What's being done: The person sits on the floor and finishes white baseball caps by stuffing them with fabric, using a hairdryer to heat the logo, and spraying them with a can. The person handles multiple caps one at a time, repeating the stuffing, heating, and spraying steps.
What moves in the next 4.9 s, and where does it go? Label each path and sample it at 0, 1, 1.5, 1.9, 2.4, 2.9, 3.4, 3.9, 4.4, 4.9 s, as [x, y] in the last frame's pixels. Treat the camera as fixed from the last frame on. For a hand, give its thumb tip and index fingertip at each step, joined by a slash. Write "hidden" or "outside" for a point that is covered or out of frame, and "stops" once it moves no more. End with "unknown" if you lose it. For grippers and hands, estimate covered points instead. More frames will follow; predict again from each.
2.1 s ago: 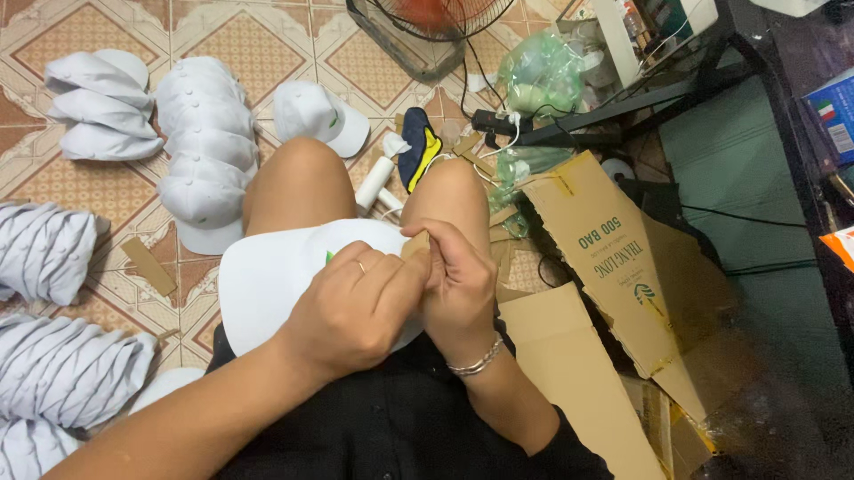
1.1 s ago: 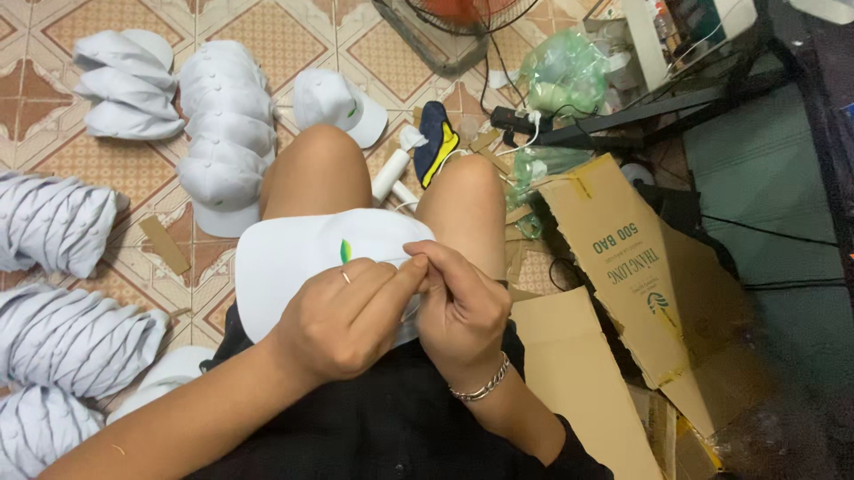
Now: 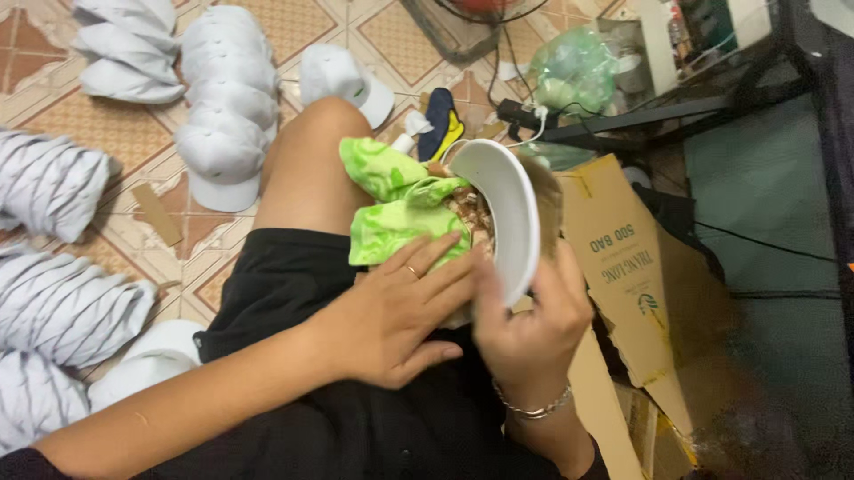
white cap with green leaf logo: [496, 220] [508, 268] [614, 202] [449, 153] [488, 183] [497, 207] [502, 220] [498, 179] [497, 186] [470, 187]
small brown cardboard strip: [543, 197] [557, 262] [768, 241] [589, 230] [446, 220] [453, 237] [454, 248] [444, 223] [465, 229] [457, 229]
green and brown patterned cloths: [407, 207] [422, 305] [336, 274] [310, 288] [284, 244] stops
watermelon plush toy: hidden [466, 381] [325, 382] [388, 387] [376, 321] stops
left hand: [455, 356]/[484, 266] [403, 345]/[405, 316] [349, 303]/[360, 279] [466, 259]/[464, 239] [415, 245]/[412, 216] [412, 254]/[415, 229] [414, 243]/[413, 223] [416, 229]/[412, 214] [428, 225]/[394, 177] [428, 196]/[413, 145]
right hand: [498, 257]/[507, 246] [544, 297]/[548, 283] [673, 276]/[663, 238] [491, 250]/[463, 240] [479, 244]/[481, 228] [459, 241]/[459, 224] [458, 259]/[452, 245] [429, 234]/[442, 223] [528, 231]/[593, 232] [513, 237]/[529, 211]

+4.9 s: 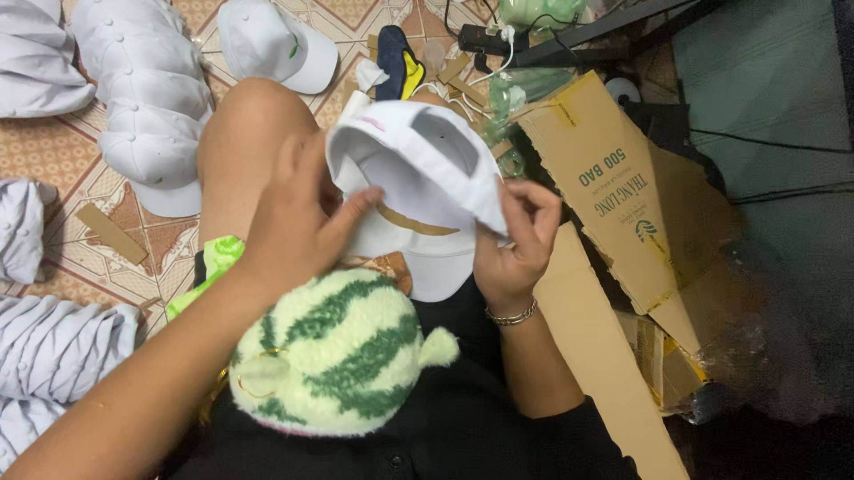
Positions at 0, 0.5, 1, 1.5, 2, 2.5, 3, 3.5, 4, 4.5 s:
white cap with green leaf logo: [414, 193] [411, 212] [435, 217] [430, 226] [407, 174] [277, 179] outside outside outside outside
white cap with green leaf logo: [274, 44] [274, 44] [274, 44] [274, 44] [274, 44] [274, 44] [274, 44] [274, 44] [252, 16] outside
watermelon plush toy: [327, 353] [327, 353] [327, 353] [327, 353] [327, 353] [338, 374] [289, 299] [290, 223] [329, 210] [312, 173]
left hand: [375, 195]/[344, 136] [364, 216]/[396, 180] [378, 257]/[364, 176] [421, 277]/[444, 214] [345, 178]/[388, 190] [121, 154]/[190, 117] outside outside [267, 40]/[216, 32] [292, 19]/[275, 21]
right hand: [482, 214]/[496, 186] [493, 230]/[454, 209] [521, 248]/[483, 224] [449, 243]/[474, 213] [376, 307]/[361, 276] [425, 332]/[383, 298] [361, 297]/[317, 251] [354, 194]/[335, 221] [377, 190]/[370, 212] [368, 139]/[341, 164]

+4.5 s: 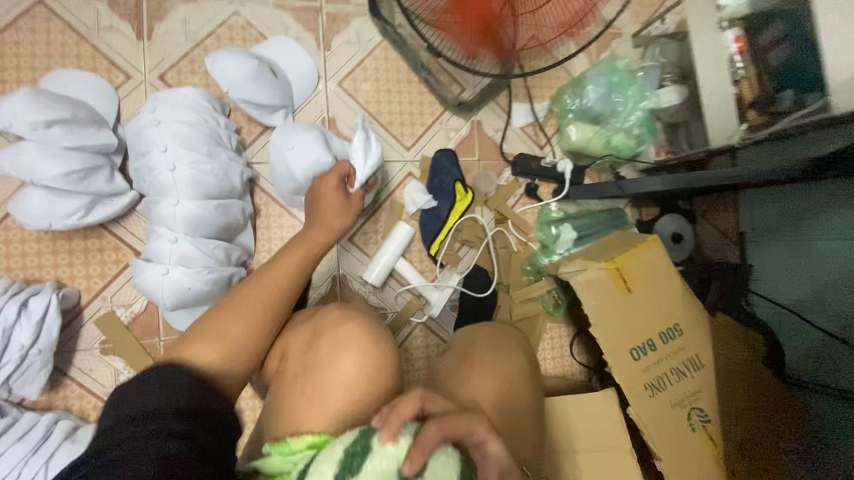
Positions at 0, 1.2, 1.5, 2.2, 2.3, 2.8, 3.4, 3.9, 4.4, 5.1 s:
white cap with green leaf logo: [358, 157] outside outside [450, 462] [441, 474] outside outside outside outside outside
green and brown patterned cloths: [291, 456] [291, 456] [291, 456] [291, 456] [291, 456] [291, 456] [291, 456] [291, 456] [355, 468] outside
watermelon plush toy: [380, 456] outside outside outside outside outside [422, 440] [407, 453] [310, 459] hidden
left hand: [371, 182]/[353, 180] outside outside/[418, 474] outside outside/[368, 472] outside/[315, 479] outside outside/[300, 475] outside outside
right hand: [455, 459]/[416, 464] outside outside outside outside outside outside/[419, 471] outside outside outside

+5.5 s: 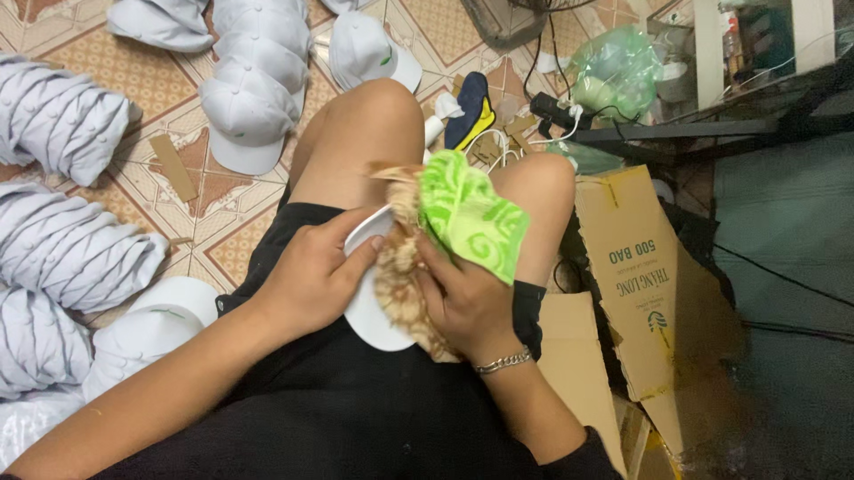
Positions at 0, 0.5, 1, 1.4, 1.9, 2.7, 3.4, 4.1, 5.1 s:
white cap with green leaf logo: [374, 280] [385, 275] [379, 290] [399, 260] [387, 253] [407, 240] [400, 194] [421, 235] [455, 242]
green and brown patterned cloths: [447, 233] [452, 215] [439, 226] [449, 202] [434, 219] [453, 263] [433, 247] [471, 255] hidden
watermelon plush toy: hidden hidden [483, 235] [477, 230] [469, 224] hidden hidden hidden hidden
left hand: [378, 244]/[384, 217] [379, 253]/[398, 214] [377, 249]/[394, 216] [387, 272]/[386, 222] [376, 282]/[387, 222] [422, 319]/[406, 236] [389, 277]/[362, 204] [396, 317]/[414, 236] [411, 229]/[405, 161]
right hand: [414, 269]/[414, 227] [390, 253]/[393, 244] [408, 279]/[413, 239] [396, 259]/[411, 239] [410, 294]/[396, 270] [435, 323]/[442, 300] [432, 310]/[435, 279] [394, 289]/[401, 286] [490, 245]/[500, 226]

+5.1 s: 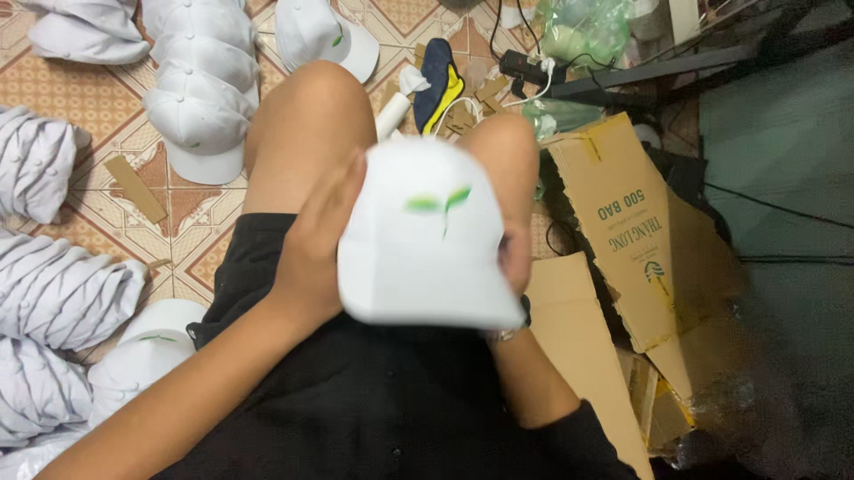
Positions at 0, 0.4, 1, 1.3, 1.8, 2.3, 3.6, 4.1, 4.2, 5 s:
white cap with green leaf logo: [427, 233] [489, 47] outside outside outside outside outside outside outside outside
white handheld steamer: [392, 115] [388, 114] [386, 114] [387, 132] outside [607, 16] outside [552, 23] [565, 17] [568, 21]
left hand: [376, 228]/[356, 157] [414, 135]/[425, 119] [337, 15]/outside [309, 2]/outside outside outside outside outside outside outside
right hand: [465, 228]/[474, 206] [562, 83]/[581, 47] [401, 133]/[403, 125] [386, 142]/[387, 139] outside [546, 12]/outside outside/[564, 4] [522, 19]/[532, 20] [521, 24]/[529, 25] [537, 18]/[547, 14]

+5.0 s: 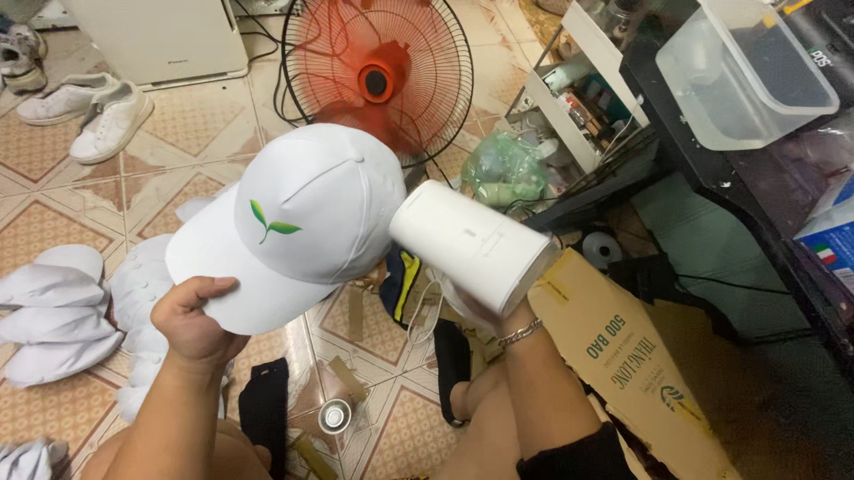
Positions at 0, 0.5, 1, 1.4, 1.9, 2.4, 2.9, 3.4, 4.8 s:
white cap with green leaf logo: [294, 227] [295, 227] [280, 245] [277, 253] [277, 267] [285, 308] [313, 294] [333, 277] [334, 251]
white handheld steamer: [471, 247] [440, 284] [461, 280] [472, 275] [481, 260] [464, 278] [439, 279] [441, 262] [440, 253]
left hand: [220, 279]/[239, 237] [213, 279]/[238, 236] [191, 294]/[213, 249] [196, 301]/[215, 282] [183, 304]/[211, 265] [190, 341]/[235, 294] [271, 323]/[299, 303] [299, 324]/[323, 289] [315, 317]/[330, 264]
right hand: [443, 256]/[451, 247] [426, 286]/[433, 271] [450, 280]/[456, 262] [463, 277]/[468, 259] [469, 276]/[473, 254] [460, 288]/[458, 262] [447, 305]/[431, 281] [438, 291]/[427, 266] [435, 284]/[428, 263]

